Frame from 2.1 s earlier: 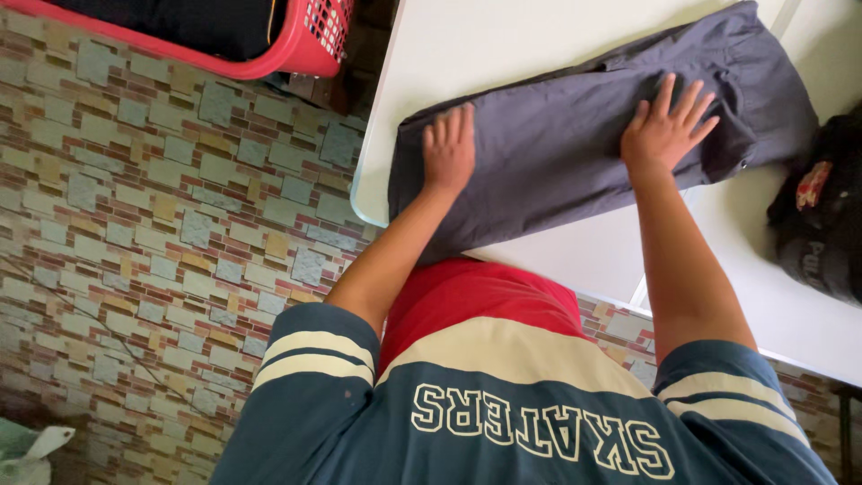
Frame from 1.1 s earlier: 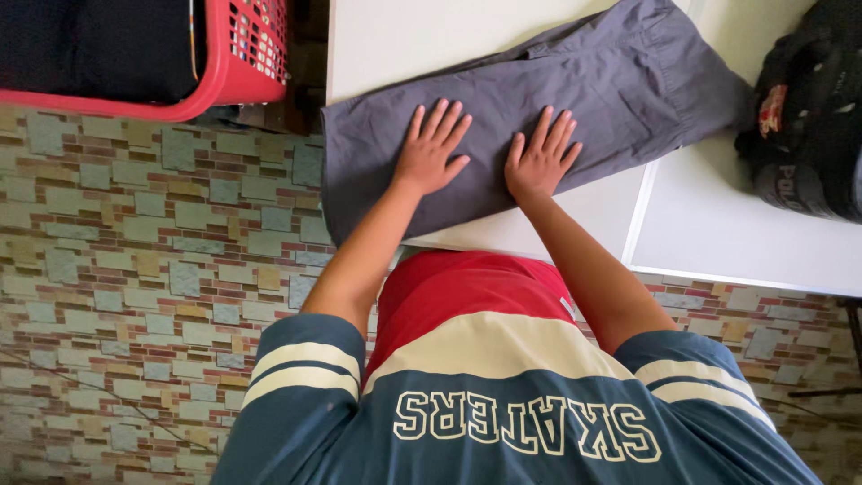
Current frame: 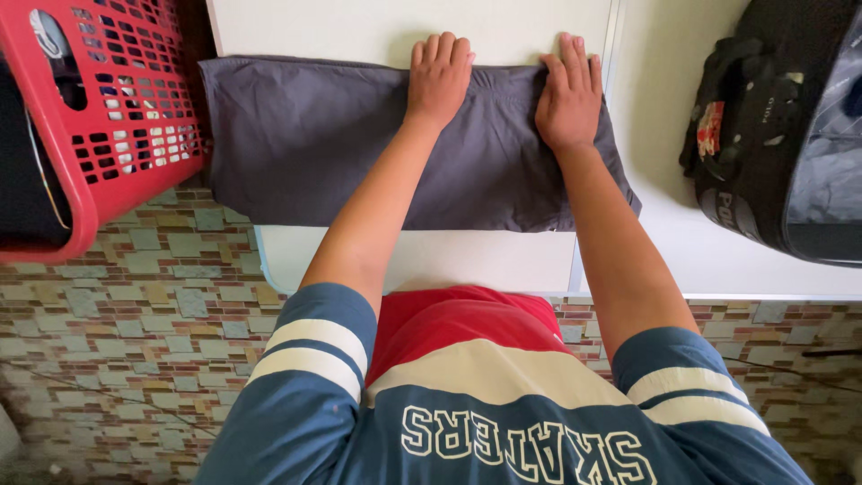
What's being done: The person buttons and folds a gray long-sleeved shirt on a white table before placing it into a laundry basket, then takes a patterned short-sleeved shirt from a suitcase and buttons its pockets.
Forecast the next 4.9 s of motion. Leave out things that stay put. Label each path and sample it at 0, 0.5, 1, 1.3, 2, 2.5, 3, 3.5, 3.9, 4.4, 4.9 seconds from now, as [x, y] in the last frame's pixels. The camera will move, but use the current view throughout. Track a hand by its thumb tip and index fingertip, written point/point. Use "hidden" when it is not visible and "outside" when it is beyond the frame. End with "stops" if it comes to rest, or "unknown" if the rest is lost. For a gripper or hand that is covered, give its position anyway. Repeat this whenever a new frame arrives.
gray long-sleeved shirt: [411, 151] [407, 131] [415, 153] [435, 149] [402, 125] [385, 123] [414, 141] [409, 140] [436, 126] [478, 167] [492, 185]
left hand: [473, 55]/[466, 47] [511, 203]/[522, 159] [473, 259]/[505, 222] [470, 247]/[494, 211] [530, 244]/[531, 225] [422, 195]/[417, 186] [427, 203]/[415, 193] [453, 233]/[458, 210] [525, 244]/[528, 232] [529, 245]/[533, 230] [486, 271]/[477, 220]
right hand: [555, 76]/[547, 57] [555, 91]/[577, 51] [556, 220]/[579, 191] [560, 204]/[595, 178] [582, 108]/[588, 105] [497, 80]/[519, 74] [559, 131]/[609, 117] [539, 143]/[588, 132] [571, 138]/[602, 126] [577, 94]/[632, 28] [497, 163]/[527, 112]

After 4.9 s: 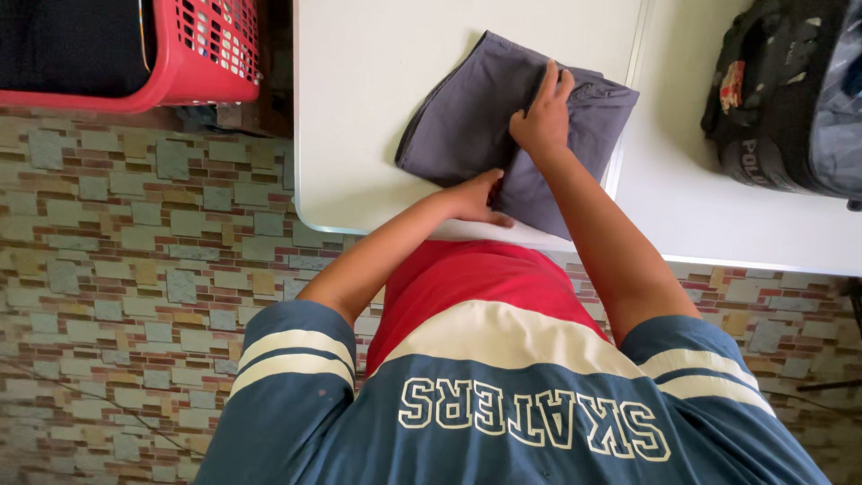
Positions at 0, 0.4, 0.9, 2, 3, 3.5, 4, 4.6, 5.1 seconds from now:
gray long-sleeved shirt: [519, 132] [502, 136] [508, 138] [489, 127] [467, 126] [499, 132] [489, 144] [502, 146] [484, 149]
left hand: [507, 217]/[499, 174] [499, 185]/[488, 180] [500, 179]/[494, 171] [452, 143]/[440, 136] [417, 116]/[413, 115] [451, 105]/[417, 73] [434, 97]/[421, 106] [473, 77]/[452, 84] [437, 109]/[417, 113]
right hand: [525, 111]/[558, 59] [577, 116]/[613, 93] [565, 130]/[608, 119] [499, 134]/[537, 105] [478, 215]/[464, 160] [575, 157]/[595, 139] [543, 152]/[558, 159] [569, 167]/[561, 181] [527, 162]/[568, 148]

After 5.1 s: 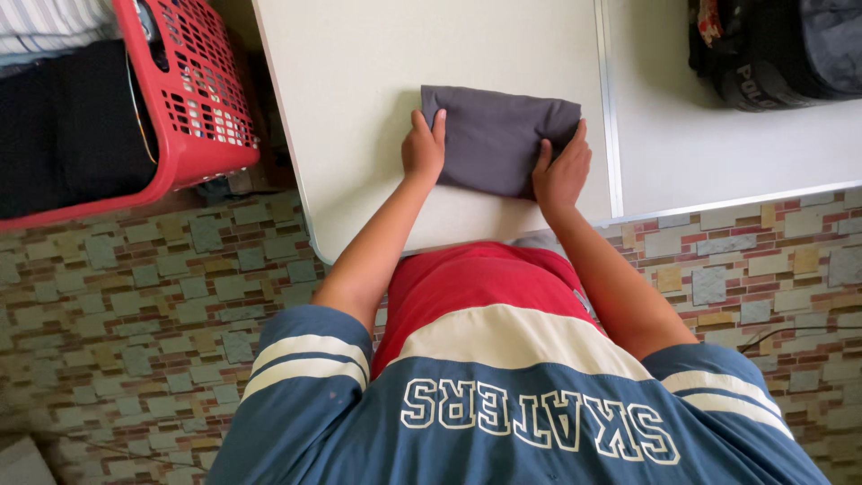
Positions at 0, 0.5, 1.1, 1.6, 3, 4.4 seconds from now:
gray long-sleeved shirt: [498, 140] [487, 151] [485, 160] [502, 163] [467, 153] [136, 89]
left hand: [445, 111]/[427, 120] [477, 147]/[471, 106] [457, 142]/[429, 128] [455, 161]/[429, 156] [409, 138]/[395, 147] [75, 37]/[93, 6]
right hand: [544, 144]/[584, 122] [501, 145]/[522, 109] [514, 139]/[527, 103] [544, 109]/[569, 118] [530, 123]/[530, 135] [328, 56]/[342, 39]

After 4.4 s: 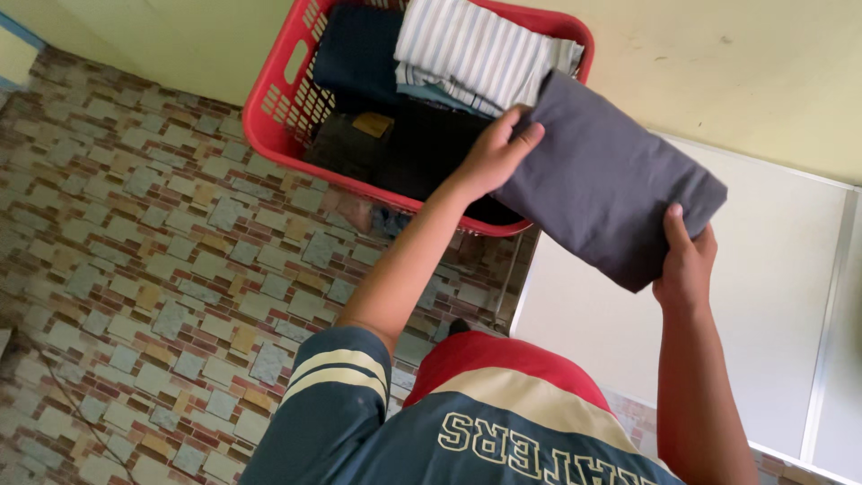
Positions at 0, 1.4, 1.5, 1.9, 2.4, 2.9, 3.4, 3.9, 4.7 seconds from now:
gray long-sleeved shirt: [609, 182] [465, 124] [468, 124] [470, 122] [480, 163] stops
left hand: [543, 128]/[547, 113] [471, 120]/[469, 87] [471, 121]/[470, 87] [476, 126]/[469, 95] [586, 242]/[584, 208] [614, 362]/[634, 298] [635, 374]/[651, 300] [657, 367]/[675, 335] outside
right hand: [677, 209]/[674, 200] [474, 137]/[493, 111] [474, 137]/[494, 111] [479, 137]/[493, 111] [577, 263]/[586, 230] [689, 346]/[712, 323] [666, 374]/[710, 336] [690, 347]/[721, 328] outside

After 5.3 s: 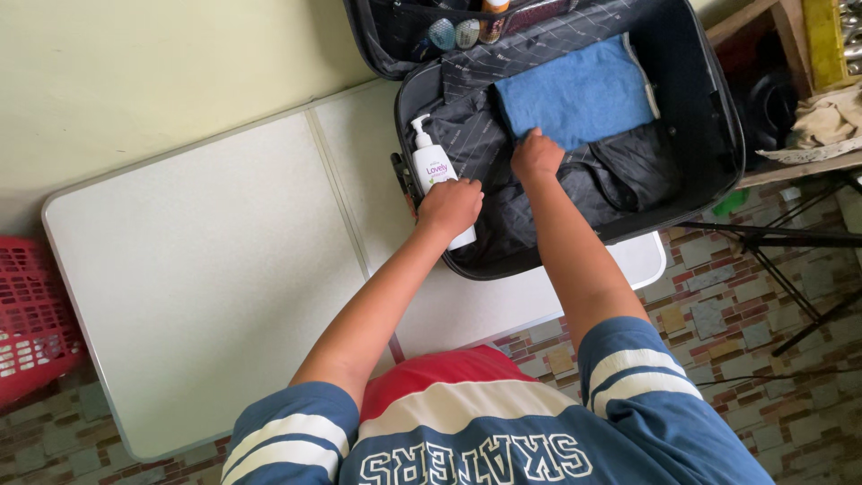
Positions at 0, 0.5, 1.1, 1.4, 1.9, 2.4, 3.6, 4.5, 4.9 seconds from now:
denim and plaid short-sleeved shirt: [576, 94] [515, 144] [437, 174] [357, 203] [284, 310] [276, 270] [256, 256] [308, 285] [292, 281]
left hand: [481, 195]/[471, 198] [483, 197]/[466, 169] [404, 208]/[395, 202] [252, 252]/[256, 255] [274, 266]/[272, 275] [207, 272]/[193, 277] [204, 294]/[206, 285] [297, 328]/[244, 291] [282, 256]/[273, 237]
right hand: [518, 145]/[536, 140] [497, 160]/[502, 173] [459, 175]/[447, 201] [373, 213]/[382, 244] [267, 295]/[309, 306] [314, 222]/[331, 250] [371, 239]/[351, 241] [381, 281]/[389, 244] [308, 367]/[296, 339]

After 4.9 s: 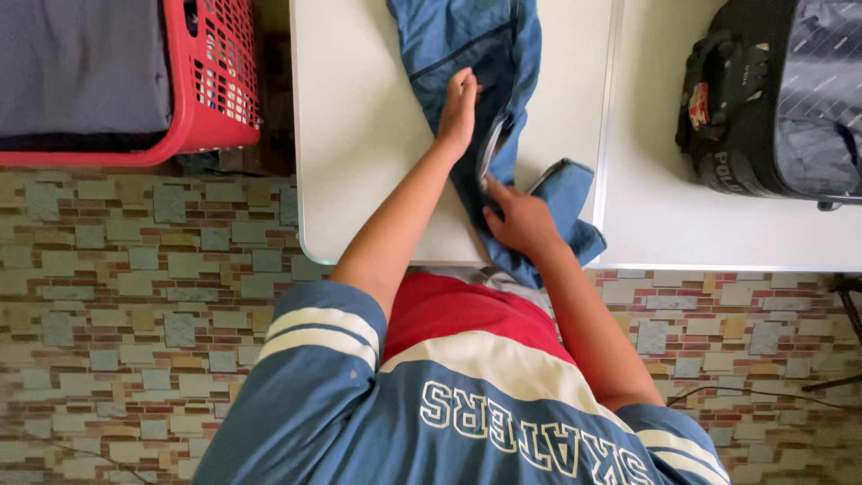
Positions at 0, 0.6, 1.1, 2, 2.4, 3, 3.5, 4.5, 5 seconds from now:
denim and plaid short-sleeved shirt: [492, 121] [498, 137] [508, 86] [498, 88] [495, 99] [499, 135] [496, 128] [479, 70] [500, 76]
left hand: [487, 93]/[474, 72] [501, 120]/[506, 114] [335, 27]/[347, 17] [471, 155]/[476, 145] [446, 141]/[429, 158] [410, 144]/[402, 135] [467, 187]/[454, 144] [455, 188]/[436, 149] [456, 137]/[451, 117]
right hand: [491, 208]/[490, 176] [535, 108]/[516, 131] [701, 45]/[661, 57] [497, 145]/[520, 151] [521, 147]/[532, 144] [578, 178]/[602, 153] [507, 183]/[524, 150] [492, 191]/[509, 144] [518, 153]/[535, 123]

